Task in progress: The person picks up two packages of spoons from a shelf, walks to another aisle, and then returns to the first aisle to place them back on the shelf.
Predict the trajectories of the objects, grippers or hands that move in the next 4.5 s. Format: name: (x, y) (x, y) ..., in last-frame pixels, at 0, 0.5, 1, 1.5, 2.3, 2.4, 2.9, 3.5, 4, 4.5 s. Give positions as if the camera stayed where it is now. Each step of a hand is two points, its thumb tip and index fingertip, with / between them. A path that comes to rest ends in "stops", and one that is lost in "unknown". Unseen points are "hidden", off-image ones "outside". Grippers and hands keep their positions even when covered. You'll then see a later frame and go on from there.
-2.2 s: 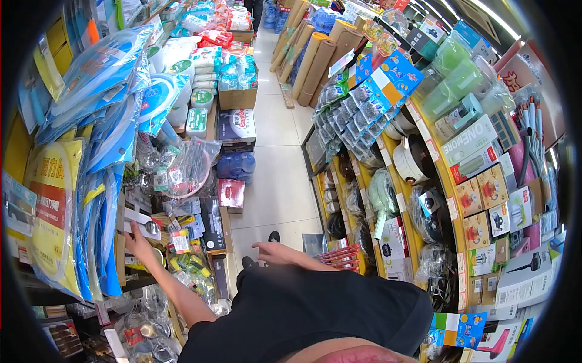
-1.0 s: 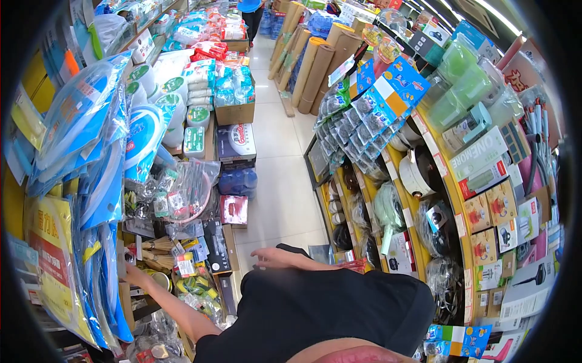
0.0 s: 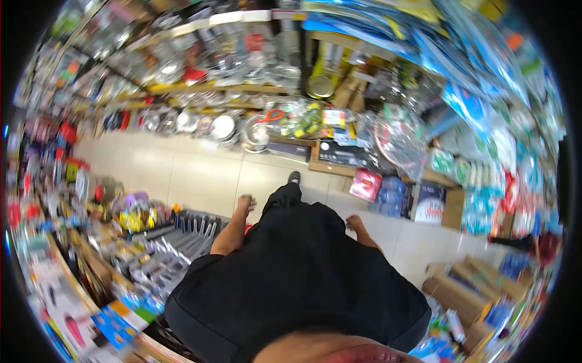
left hand: (251, 196)/(253, 197) (249, 241)/(250, 241) (208, 218)/(212, 221) (191, 220)/(190, 218) (132, 197)/(134, 198) (123, 192)/(125, 192) (115, 194)/(116, 194) (101, 184)/(104, 185) (81, 181)/(82, 181) (79, 180)/(80, 180)
right hand: (345, 218)/(344, 222) (314, 202)/(314, 202) (268, 186)/(269, 187) (207, 154)/(210, 155) (138, 140)/(140, 141) (139, 139)/(141, 140) (120, 141)/(122, 142) (90, 146)/(91, 146) (92, 140)/(92, 140) (79, 138)/(80, 138)

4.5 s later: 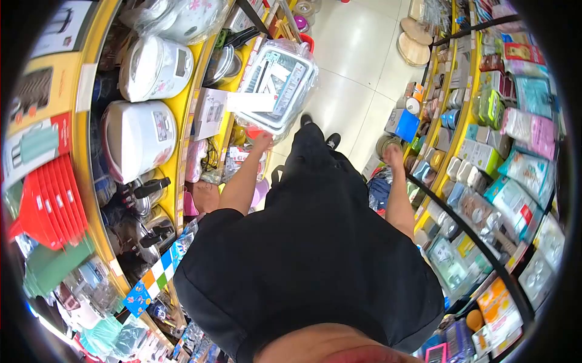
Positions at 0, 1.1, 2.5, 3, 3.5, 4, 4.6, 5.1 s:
long packs of black chopsticks: (261, 77) (266, 66) (280, 147) (290, 251) (278, 278) (275, 298) (275, 335) (270, 347)
left hand: (272, 136)/(271, 135) (274, 60)/(271, 54) (254, 183)/(255, 181) (287, 287)/(286, 282) (290, 301)/(292, 297) (292, 314)/(293, 310) (268, 336)/(267, 332) (261, 341)/(262, 340)
right hand: (389, 146)/(387, 147) (378, 97)/(378, 98) (371, 49)/(371, 50) (284, 210)/(287, 208) (267, 248)/(267, 249) (252, 277)/(256, 274) (263, 322)/(266, 319) (260, 332)/(264, 331)

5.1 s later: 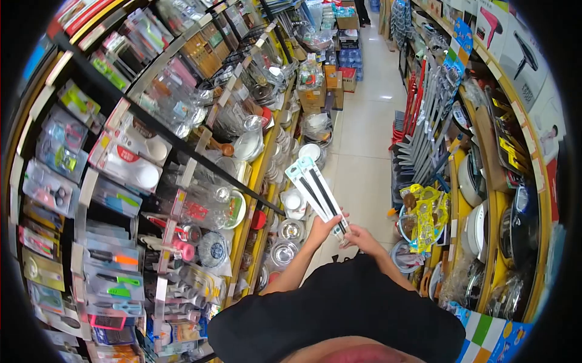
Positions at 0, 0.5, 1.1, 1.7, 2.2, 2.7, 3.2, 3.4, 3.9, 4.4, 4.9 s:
long packs of black chopsticks: (318, 195) (327, 155) (316, 82) (319, 59) (330, 46) (312, 29) (304, 19) (304, 17) (305, 16) (303, 17) hidden
left hand: (339, 217)/(340, 209) (345, 165)/(345, 161) (323, 86)/(325, 85) (323, 57)/(323, 58) (321, 42)/(320, 41) (304, 26)/(304, 26) (296, 15)/(295, 14) (296, 12)/(294, 11) (297, 10)/(296, 11) (292, 9)/(291, 10) (285, 14)/(283, 14)
right hand: (346, 236)/(341, 233) (349, 181)/(347, 175) (329, 100)/(331, 99) (337, 71)/(338, 69) (343, 54)/(344, 51) (324, 36)/(324, 33) (315, 29)/(314, 27) (313, 27)/(312, 24) (312, 25)/(311, 21) (311, 26)/(311, 22) (333, 48)/(333, 48)

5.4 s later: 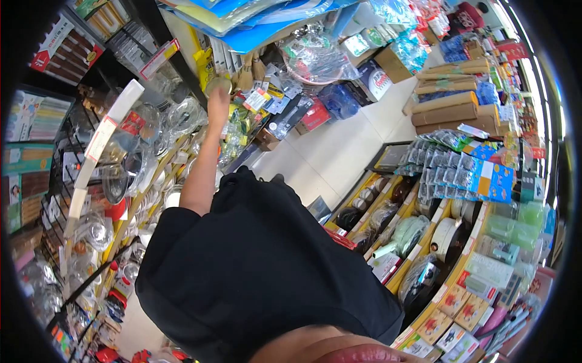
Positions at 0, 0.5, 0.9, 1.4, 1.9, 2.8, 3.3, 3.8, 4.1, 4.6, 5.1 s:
left hand: (227, 95)/(223, 92) (233, 241)/(235, 241) (245, 247)/(244, 245) (231, 290)/(232, 288) (243, 302)/(244, 299) (197, 321)/(199, 318) (168, 347)/(168, 346) (170, 347)/(170, 345) (165, 349)/(166, 347) outside outside/(168, 362)
right hand: (305, 217)/(305, 216) (318, 178)/(316, 177) (304, 168)/(303, 167) (226, 253)/(225, 250) (194, 263)/(196, 262) (144, 291)/(146, 288) (135, 318)/(136, 317) (123, 334)/(124, 333) (125, 345)/(125, 344) (128, 352)/(128, 350) (131, 356)/(131, 354)

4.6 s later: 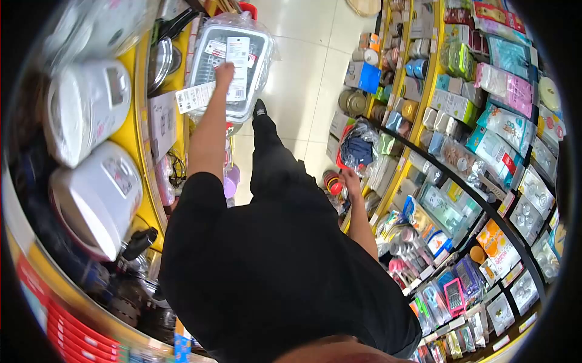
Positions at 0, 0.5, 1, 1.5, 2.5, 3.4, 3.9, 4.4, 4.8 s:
flat white package with printed text and barcode: (237, 68) (235, 73) (237, 72) (238, 118) (229, 78) (245, 68) (242, 72) stops
left hand: (231, 66)/(234, 67) (231, 81)/(226, 80) (235, 78)/(231, 77) (237, 127)/(233, 126) (222, 88)/(221, 86) (247, 78)/(248, 80) (217, 65)/(215, 69) (230, 56)/(209, 68) (231, 54)/(220, 62)
right hand: (343, 172)/(343, 171) (336, 170)/(337, 168) (346, 130)/(345, 126) (364, 127)/(363, 128) (359, 125)/(356, 125) (356, 117)/(355, 115) (352, 119)/(352, 117) (356, 141)/(357, 138) (352, 137)/(353, 135)

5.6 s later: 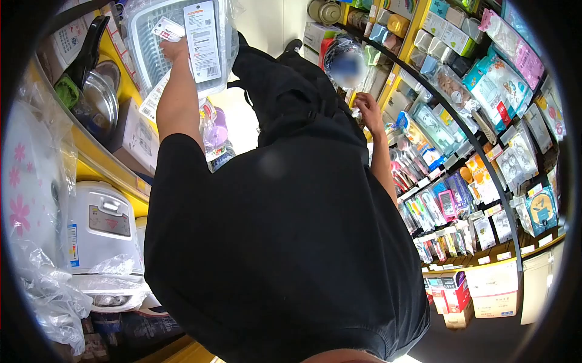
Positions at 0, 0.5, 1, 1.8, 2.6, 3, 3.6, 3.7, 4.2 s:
metal spoon on white card with red label: (170, 31) (175, 29) (239, 22) (347, 74) (329, 53) (342, 24) hidden hidden hidden
metal spoon on white card: (174, 46) (174, 46) (174, 46) (174, 46) (172, 45) (153, 22) outside outside hidden
left hand: (188, 37)/(168, 43) (182, 38)/(177, 38) (228, 25)/(221, 17) (171, 49)/(165, 52) (178, 39)/(164, 45) (153, 17)/(144, 20) unknown
right hand: (358, 101)/(357, 95) (358, 94)/(357, 89) (348, 74)/(346, 66) (350, 93)/(348, 96) (347, 75)/(344, 77) (355, 46)/(351, 47) outside outside outside

